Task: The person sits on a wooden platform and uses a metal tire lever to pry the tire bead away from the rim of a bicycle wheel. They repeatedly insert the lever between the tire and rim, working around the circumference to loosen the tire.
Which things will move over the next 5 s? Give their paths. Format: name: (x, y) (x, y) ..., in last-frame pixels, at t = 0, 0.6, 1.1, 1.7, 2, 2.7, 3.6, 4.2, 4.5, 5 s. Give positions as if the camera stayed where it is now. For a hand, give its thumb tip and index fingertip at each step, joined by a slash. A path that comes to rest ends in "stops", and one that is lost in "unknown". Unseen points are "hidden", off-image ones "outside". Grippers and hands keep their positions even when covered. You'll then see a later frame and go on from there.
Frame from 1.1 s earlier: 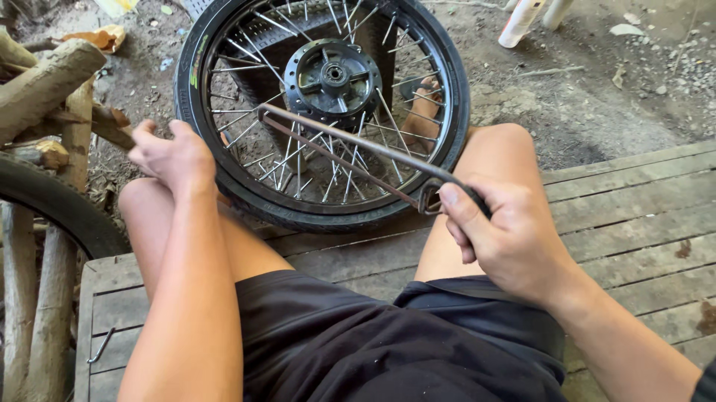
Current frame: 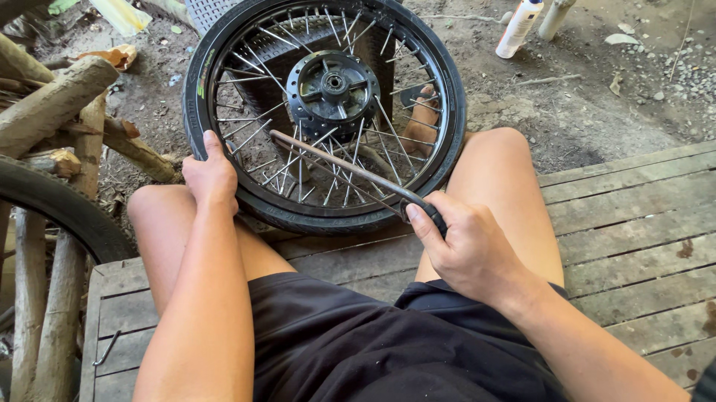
metal hacksaw with black handle: (360, 176) (346, 166) (310, 166) (313, 180) (310, 181) (260, 145) (247, 144) (279, 153) (317, 182) (266, 148)
spoked wheel with black tire: (326, 98) (311, 95) (299, 87) (302, 103) (299, 109) (289, 104) (282, 110) (299, 107) (286, 106) (289, 109)
left hand: (210, 132)/(216, 153) (206, 129)/(207, 152) (189, 95)/(196, 118) (194, 123)/(178, 152) (193, 124)/(180, 153) (195, 123)/(184, 153) (197, 130)/(190, 157) stops
right hand: (410, 212)/(416, 217) (399, 211)/(415, 215) (351, 219)/(365, 220) (357, 227)/(375, 237) (352, 224)/(372, 233) (284, 169)/(301, 178) (257, 158)/(278, 162) (312, 186)/(325, 181) (368, 229)/(371, 215) (296, 176)/(311, 174)

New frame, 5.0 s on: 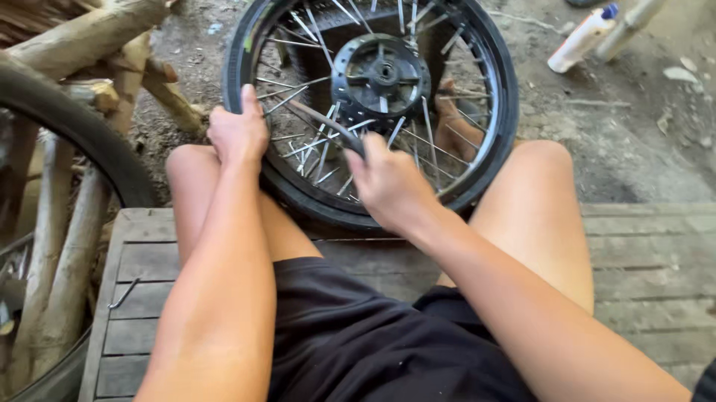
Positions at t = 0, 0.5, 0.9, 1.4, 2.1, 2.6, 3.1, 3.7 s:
metal hacksaw with black handle: (327, 123) (326, 123) (360, 142) (288, 106) (330, 131) (400, 179) (312, 115) (302, 110)
right hand: (353, 158)/(366, 159) (351, 159)/(361, 157) (414, 202)/(418, 199) (314, 138)/(331, 141) (361, 175)/(372, 172) (450, 244)/(457, 235) (333, 141)/(348, 143) (326, 137)/(342, 141)

